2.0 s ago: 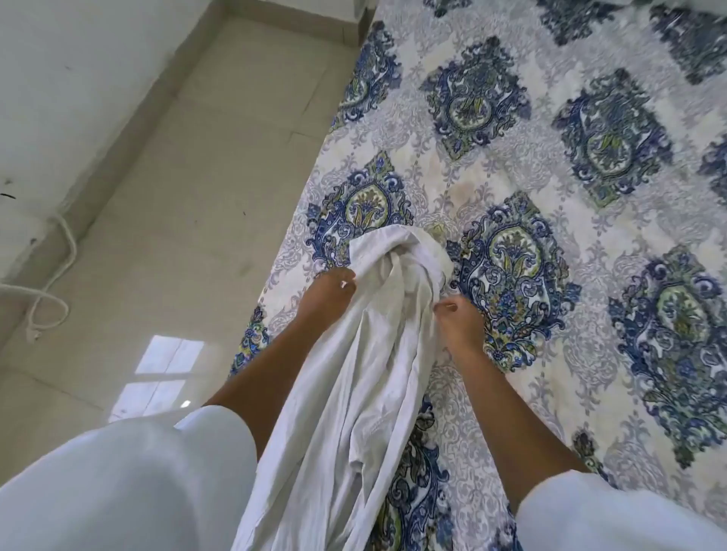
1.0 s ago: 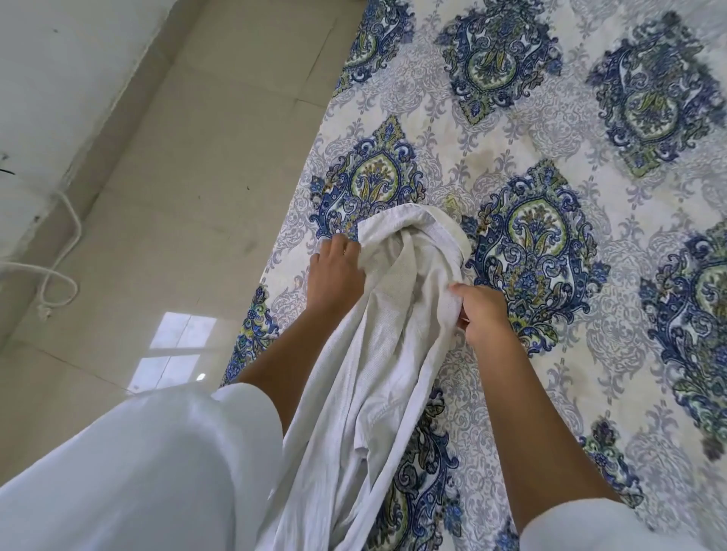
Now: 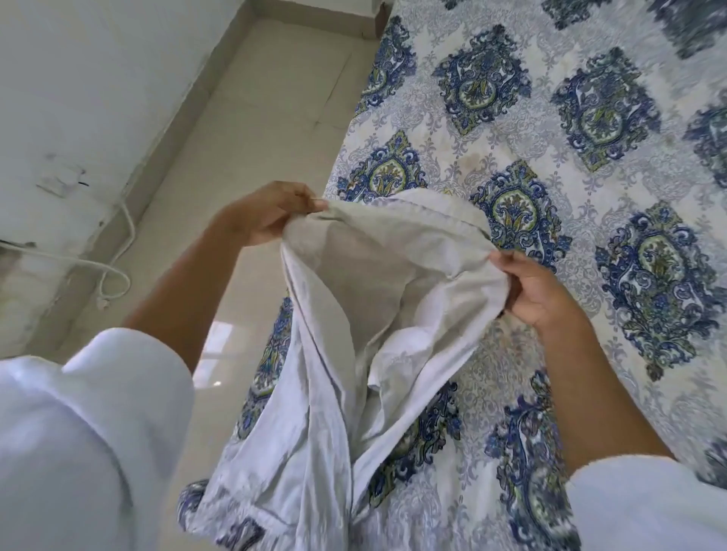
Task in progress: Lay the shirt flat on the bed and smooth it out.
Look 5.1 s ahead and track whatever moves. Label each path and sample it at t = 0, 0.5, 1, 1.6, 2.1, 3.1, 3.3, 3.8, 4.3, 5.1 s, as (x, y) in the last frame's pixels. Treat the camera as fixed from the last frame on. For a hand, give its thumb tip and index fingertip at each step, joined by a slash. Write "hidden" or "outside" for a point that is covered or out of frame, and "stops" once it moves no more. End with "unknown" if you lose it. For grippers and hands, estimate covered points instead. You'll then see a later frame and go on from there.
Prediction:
white long-sleeved shirt: (358, 352) (382, 461) outside hidden hidden (615, 439) (586, 378) (529, 336) (517, 324) (522, 315)
left hand: (324, 210)/(316, 209) (225, 344)/(231, 282) unknown
right hand: (487, 259)/(492, 260) outside unknown

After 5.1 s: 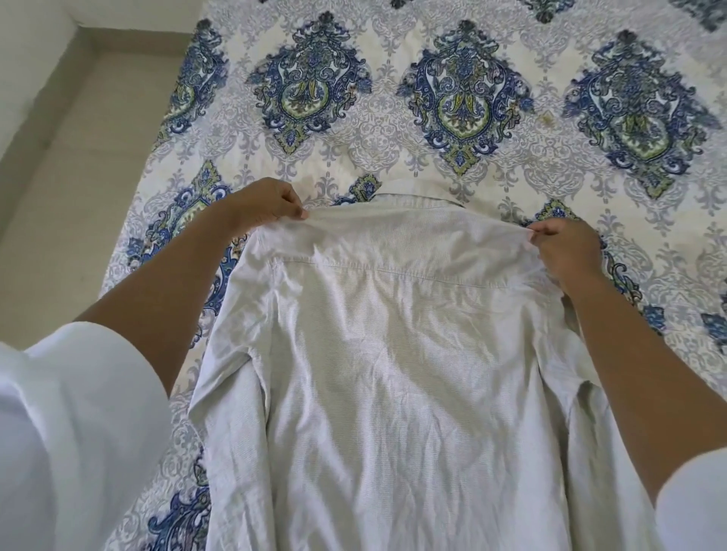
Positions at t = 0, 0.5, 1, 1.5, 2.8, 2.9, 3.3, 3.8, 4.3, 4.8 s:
white long-sleeved shirt: (403, 398) (398, 398) (397, 399) (394, 393) (388, 421) (384, 417) (413, 417) (418, 435) (418, 435) (423, 449)
left hand: (307, 218)/(301, 215) (296, 220)/(298, 229) (281, 240)/(283, 243) (272, 218)/(282, 214) (531, 363)/(536, 318) (549, 376)/(557, 330) (549, 278)/(541, 245) (538, 325)/(544, 284) (481, 439)/(470, 391) outside
right hand: (531, 233)/(527, 229) (407, 217)/(400, 211) (344, 247)/(341, 245) (354, 216)/(342, 201) (642, 341)/(644, 346) (611, 409)/(620, 407) outside (623, 348)/(625, 320) (546, 461)/(527, 425) outside

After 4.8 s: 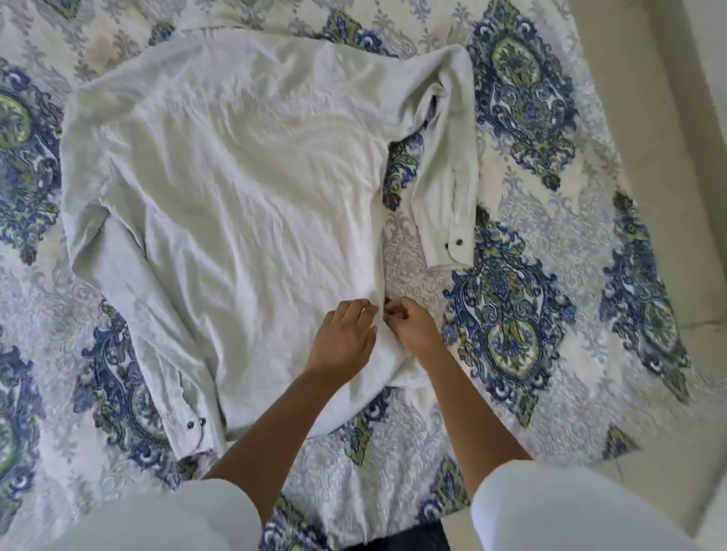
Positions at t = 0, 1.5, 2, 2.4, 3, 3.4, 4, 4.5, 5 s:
white long-sleeved shirt: (267, 227) (282, 239) (272, 248) (260, 254) (240, 246) (233, 257) (239, 266) (244, 266) (251, 274)
left hand: (371, 329)/(373, 316) (296, 431)/(289, 407) (186, 400)/(159, 401) (2, 424)/(21, 429) (210, 451)/(200, 410) (170, 468)/(169, 460) (169, 453)/(160, 453) (210, 460)/(202, 445) (229, 437)/(224, 443)
right hand: (387, 317)/(384, 313) (423, 388)/(453, 361) (276, 387)/(269, 385) (252, 377)/(242, 382) (236, 390)/(225, 396) (221, 467)/(231, 439) (312, 430)/(314, 413) (375, 422)/(401, 413) (351, 414)/(350, 417)

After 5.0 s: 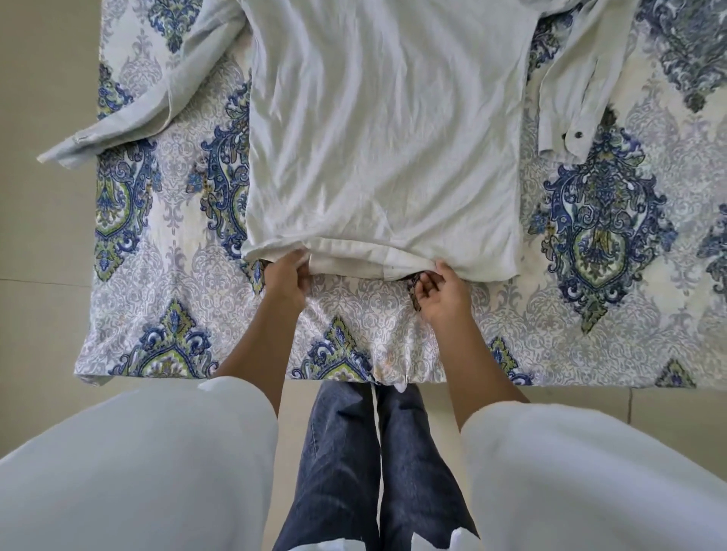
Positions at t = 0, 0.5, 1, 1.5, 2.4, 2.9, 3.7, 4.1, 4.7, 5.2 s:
white long-sleeved shirt: (386, 85) (388, 86) (389, 92) (388, 92) (389, 93) (383, 100) (388, 105) stops
left hand: (310, 253)/(306, 254) (330, 258)/(328, 257) (368, 293)/(368, 282) (376, 298)/(377, 290) (395, 310)/(399, 300) (269, 242)/(270, 248) (336, 214)/(319, 181) (313, 173)/(291, 138) (343, 77)/(337, 48) (294, 8)/outside
right hand: (428, 262)/(426, 264) (410, 272)/(411, 266) (401, 292)/(401, 290) (398, 294)/(395, 294) (395, 298)/(397, 300) (503, 252)/(502, 265) (425, 236)/(439, 216) (445, 178)/(464, 158) (364, 86)/(366, 67) (339, 30)/(334, 14)

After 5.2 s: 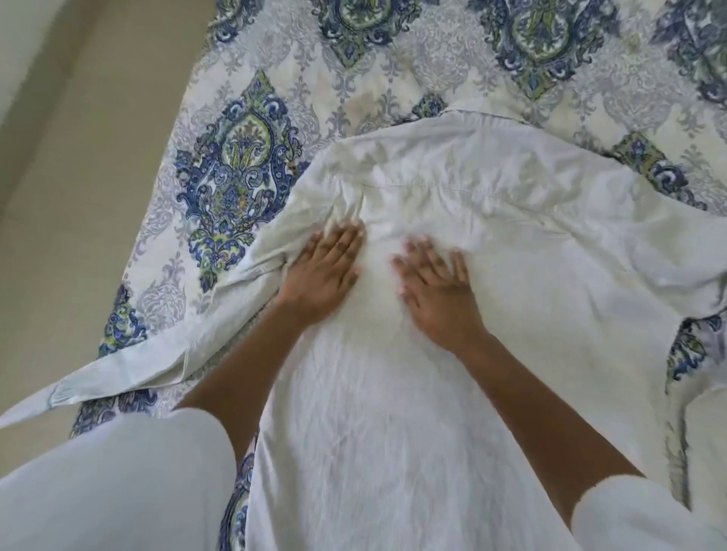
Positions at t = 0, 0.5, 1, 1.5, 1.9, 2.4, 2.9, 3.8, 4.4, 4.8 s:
white long-sleeved shirt: (466, 364) (456, 337) (454, 330) (457, 332) (458, 331) (455, 333) (441, 318) (465, 347) stops
left hand: (356, 265)/(357, 224) (295, 170)/(302, 184) (276, 178)/(276, 180) (285, 156)/(280, 151) (267, 173)/(258, 170) (316, 135)/(302, 127) (333, 144)/(328, 138) (295, 249)/(278, 213) (333, 370)/(316, 328) (281, 481)/(257, 432)
right hand: (407, 288)/(402, 260) (404, 206)/(404, 182) (405, 207)/(405, 183) (407, 207)/(406, 182) (406, 207)/(406, 182) (405, 206)/(404, 184) (426, 134)/(430, 109) (382, 220)/(392, 191) (364, 357)/(366, 322) (351, 499)/(341, 449)

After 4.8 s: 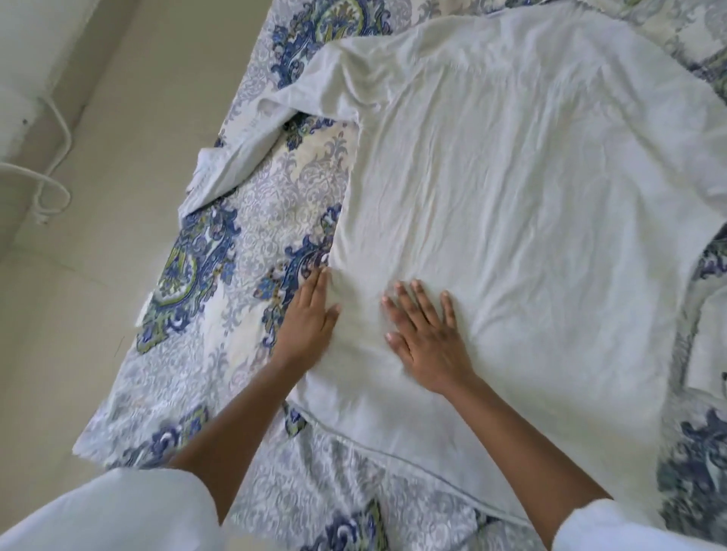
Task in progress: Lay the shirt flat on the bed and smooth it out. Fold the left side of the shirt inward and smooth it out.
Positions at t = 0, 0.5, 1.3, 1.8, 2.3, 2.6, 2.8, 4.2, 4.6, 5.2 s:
white long-sleeved shirt: (500, 239) (498, 238) (484, 245) stops
left hand: (340, 302)/(322, 269) (301, 376)/(304, 374) (442, 300)/(426, 258) (538, 201)/(546, 163) (565, 124)/(574, 90) (577, 103)/(580, 59) (571, 102)/(577, 59) (523, 444)/(532, 397) (527, 475)/(522, 429) (349, 326)/(356, 319)
right hand: (392, 330)/(389, 294) (364, 380)/(355, 348) (515, 307)/(537, 282) (537, 210)/(542, 183) (622, 130)/(641, 101) (606, 112)/(619, 81) (687, 103)/(716, 81) (577, 477)/(617, 463) (563, 494)/(583, 471) (450, 365)/(431, 352)

